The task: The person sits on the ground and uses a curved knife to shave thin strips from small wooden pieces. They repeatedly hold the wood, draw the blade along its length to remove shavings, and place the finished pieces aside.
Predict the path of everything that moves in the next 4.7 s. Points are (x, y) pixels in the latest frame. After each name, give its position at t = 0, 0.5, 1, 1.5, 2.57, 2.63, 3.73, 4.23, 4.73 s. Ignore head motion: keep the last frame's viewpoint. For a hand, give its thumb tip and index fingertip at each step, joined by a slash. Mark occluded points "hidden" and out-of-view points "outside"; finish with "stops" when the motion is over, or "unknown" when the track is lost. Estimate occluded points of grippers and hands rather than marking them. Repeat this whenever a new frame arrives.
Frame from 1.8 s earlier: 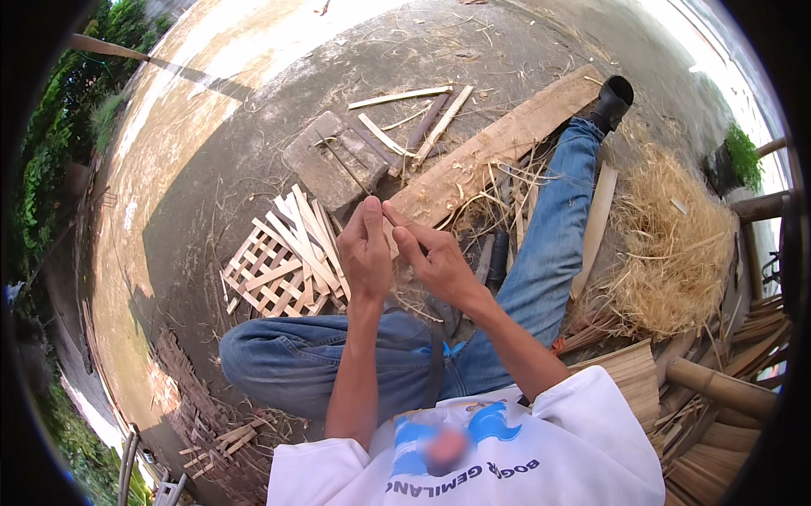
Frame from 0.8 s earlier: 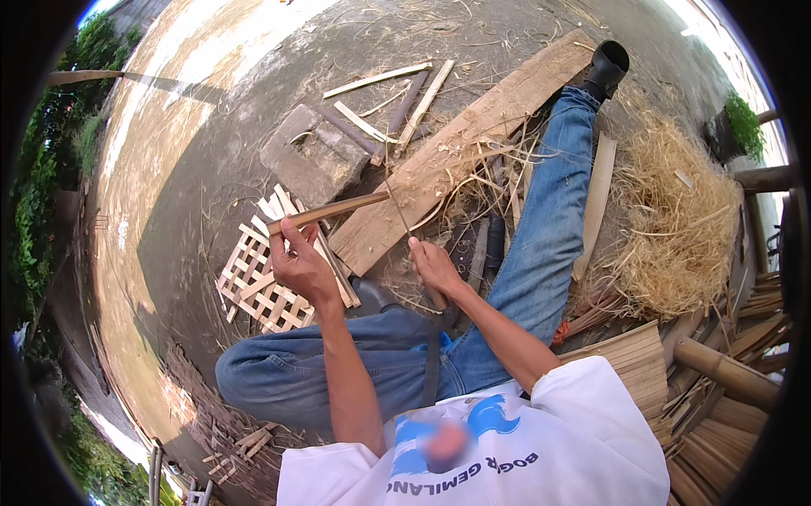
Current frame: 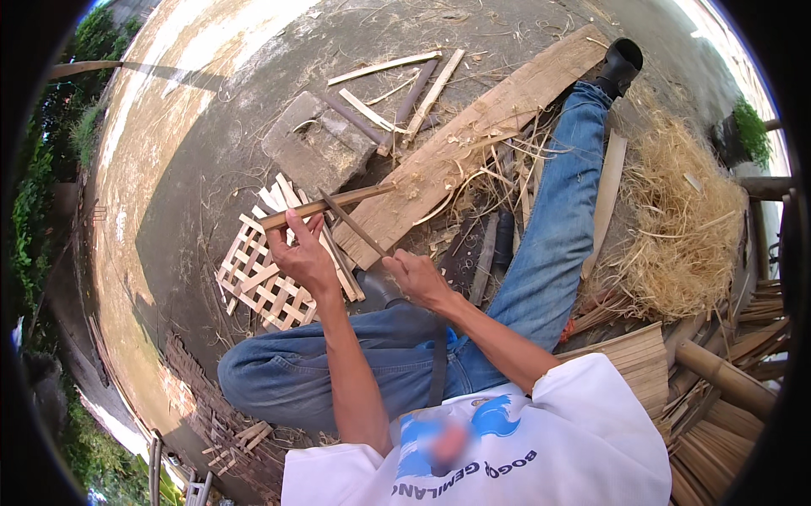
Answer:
curved knife with wooden handle: (364, 235) (384, 227) (409, 226) (445, 212) (523, 202) (520, 204) (508, 203) (506, 208) (496, 200)
brown bamboo strip: (327, 205) (327, 207) (324, 206) (295, 234) (327, 246) stops
bamboo strip with dark outer skin: (357, 121) (357, 121) (357, 121) (357, 121) (357, 121) (357, 121) (351, 121) (373, 71) (418, 156)
long thin bamboo sliver: hidden hidden hidden (487, 153) (501, 174) (500, 180) (491, 179) stops
left hand: (288, 213)/(291, 214) (291, 212)/(294, 211) (289, 213)/(291, 210) (260, 190)/(246, 184) (475, 223)/(467, 209) (477, 228)/(472, 218) (383, 135)/(366, 116) (396, 111)/(382, 98) (430, 172)/(437, 157)
right hand: (397, 243)/(407, 262) (404, 239)/(413, 259) (418, 240)/(425, 258) (440, 222)/(438, 245) (493, 222)/(497, 229) (492, 222)/(495, 229) (480, 228)/(485, 235) (485, 219)/(487, 228) (465, 215)/(474, 223)

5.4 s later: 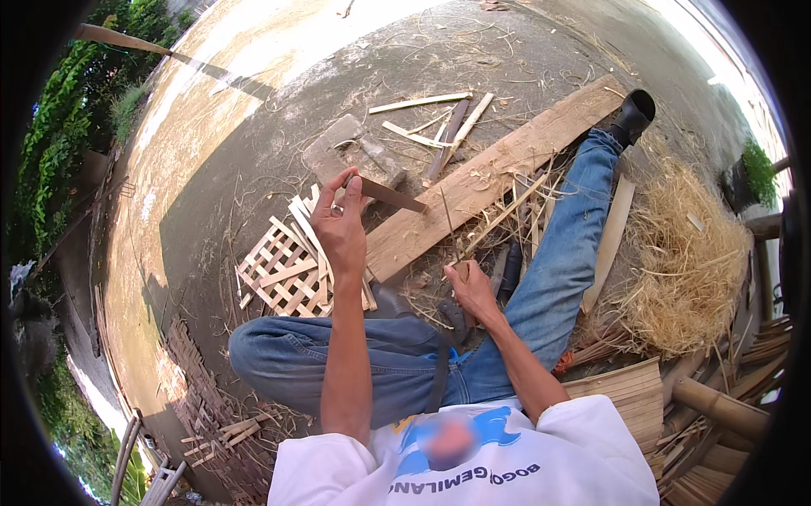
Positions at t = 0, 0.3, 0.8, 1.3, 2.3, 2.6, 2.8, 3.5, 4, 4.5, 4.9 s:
curved knife with wooden handle: (454, 240) (387, 220) (421, 235) (436, 234) (435, 240) (432, 237) (441, 233) (457, 198) (455, 226) (439, 250) (516, 178)
bamboo strip with dark outer skin: (383, 194) (386, 198) (371, 198) (372, 191) (373, 196) (368, 187) (370, 200) (410, 187) (439, 205) (426, 256) (464, 273)
left hand: (356, 181)/(353, 170) (351, 190)/(349, 180) (326, 191)/(325, 182) (330, 184)/(322, 171) (332, 191)/(329, 188) (329, 181)/(323, 176) (317, 187)/(312, 178) (433, 219)/(436, 210) (436, 252)/(436, 252) (437, 276)/(432, 259) (458, 301)/(447, 267)
right hand: (447, 266)/(457, 272) (404, 259)/(406, 272) (424, 256)/(428, 271) (443, 257)/(443, 275) (435, 256)/(437, 270) (439, 261)/(443, 278) (436, 258)/(447, 271) (447, 237)/(459, 238) (487, 234)/(499, 235) (475, 270)/(479, 272) (510, 200)/(518, 215)

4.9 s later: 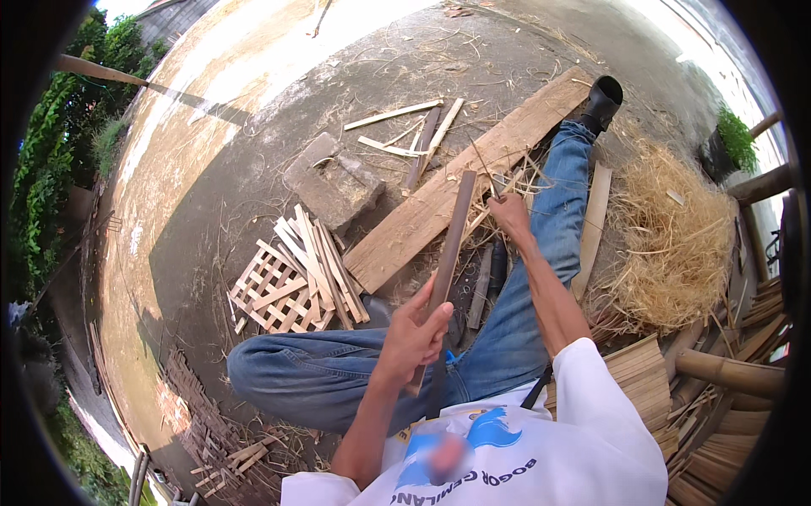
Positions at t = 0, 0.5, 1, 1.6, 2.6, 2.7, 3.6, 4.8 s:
curved knife with wooden handle: (489, 177) (480, 103) (442, 231) (389, 236) (395, 233) (387, 231) (414, 236) (429, 240)
bamboo strip with dark outer skin: (445, 272) (445, 189) (366, 205) (365, 212) (368, 207) stops
left hand: (444, 301)/(430, 270) (454, 218)/(438, 183) (352, 197)/(345, 180) (333, 206)/(329, 190) (337, 202)/(326, 181) stops
right hand: (486, 199)/(495, 213) (449, 146)/(450, 151) (437, 262)/(443, 265) (404, 261)/(415, 272) (415, 255)/(425, 270) (418, 256)/(427, 270) (427, 259)/(439, 276) (430, 261)/(438, 282)

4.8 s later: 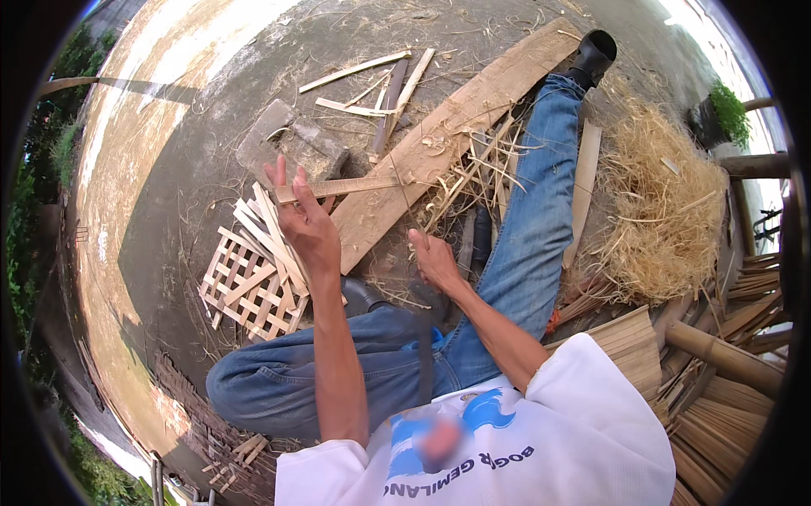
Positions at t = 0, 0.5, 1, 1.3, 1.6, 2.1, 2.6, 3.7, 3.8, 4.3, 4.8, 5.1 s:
curved knife with wooden handle: (409, 209) (368, 211) (400, 206) (414, 206) (419, 203) (458, 136) (388, 202) (403, 181) (391, 226) (412, 184) (442, 139) (475, 99)
bamboo strip with dark outer skin: (340, 187) (344, 187) (346, 185) (345, 189) (350, 174) (369, 151) (380, 201) (378, 256) (381, 261) (392, 264) (392, 243) (414, 201)
left hand: (296, 180)/(283, 155) (302, 185)/(286, 159) (301, 179)/(288, 152) (300, 180)/(287, 153) (342, 168)/(323, 148) (382, 173)/(386, 166) (395, 235)/(397, 231) (391, 288)/(392, 274) (394, 295)/(394, 278) (398, 296)/(399, 279) (397, 288)/(390, 270) (410, 264)/(394, 243)
right hand: (412, 233)/(421, 254) (395, 235)/(410, 253) (411, 228)/(419, 248) (412, 232)/(420, 246) (419, 230)/(423, 253) (450, 179)/(463, 192) (439, 202)/(443, 198) (441, 201)/(447, 198) (446, 199)/(452, 196) (449, 210)/(451, 207) (444, 180)/(446, 190) (433, 157)/(430, 155)

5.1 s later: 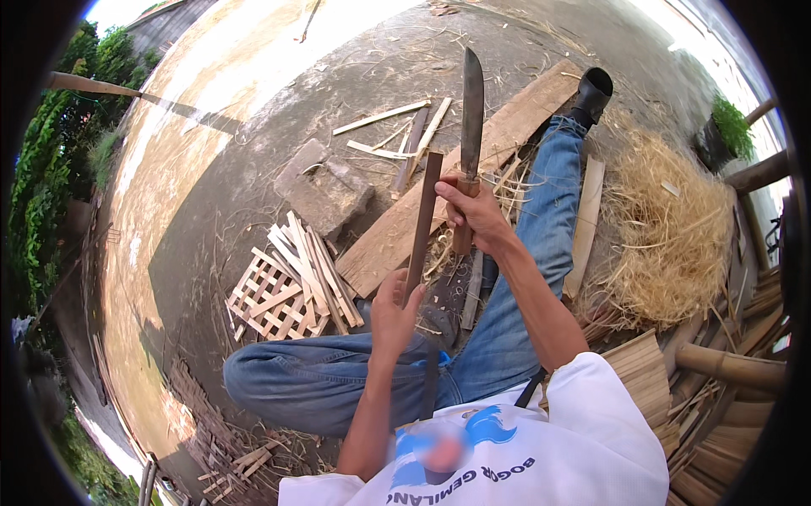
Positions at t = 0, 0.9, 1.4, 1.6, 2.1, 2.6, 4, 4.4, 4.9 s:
curved knife with wooden handle: (470, 139) (415, 198) (395, 196) (393, 196) (392, 198) (391, 200) (387, 197) (377, 190) (380, 187)
bamboo strip with dark outer skin: (422, 228) (390, 205) (399, 206) (396, 207) (396, 207) (395, 209) (380, 209) stops
left hand: (418, 283)/(405, 266) (400, 212)/(390, 195) (407, 216)/(398, 197) (406, 216)/(397, 197) (406, 214)/(395, 195) (402, 214)/(395, 193) (391, 98)/(380, 63) (375, 19)/outside (391, 88)/(378, 58)
right hand: (436, 189)/(435, 188) (422, 235)/(416, 205) (416, 221)/(398, 225) (415, 223)/(397, 232) (414, 222)/(398, 239) (408, 226)/(393, 209) (399, 209)/(393, 198) (397, 205)/(394, 192) (391, 213)/(389, 196)

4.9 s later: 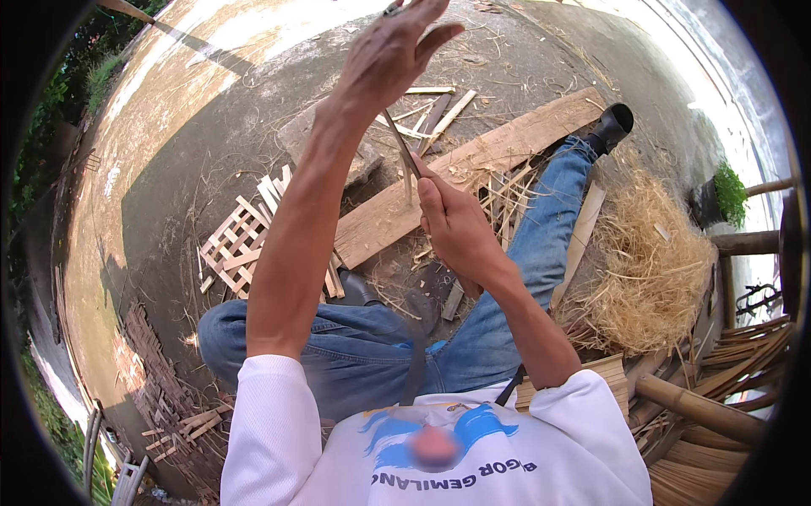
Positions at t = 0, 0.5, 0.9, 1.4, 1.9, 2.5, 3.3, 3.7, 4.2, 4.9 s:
curved knife with wooden handle: (408, 158) (413, 157) (427, 155) (443, 190) (403, 208) (407, 216) (404, 203) (409, 219) (471, 151) (398, 227)
bamboo strip with dark outer skin: (407, 177) (417, 175) (417, 168) (446, 134) (377, 173) (409, 166) (390, 159) (387, 169) (364, 180) (353, 193)
left hand: (448, 65)/(439, 33) (405, 84)/(401, 82) (436, 125)/(420, 115) (457, 114)/(458, 127) (340, 144)/(356, 149) (449, 154)/(438, 135) (405, 130)/(418, 134) (364, 126)/(391, 131) (305, 156)/(350, 156) (283, 179)/(323, 167)
right hand: (417, 187)/(411, 170) (419, 199)/(424, 180) (431, 186)/(439, 180) (439, 209)/(444, 209) (406, 239)/(419, 243) (403, 246)/(412, 255) (399, 220)/(408, 242) (409, 239)/(417, 261) (413, 163)/(421, 149) (399, 251)/(404, 262)

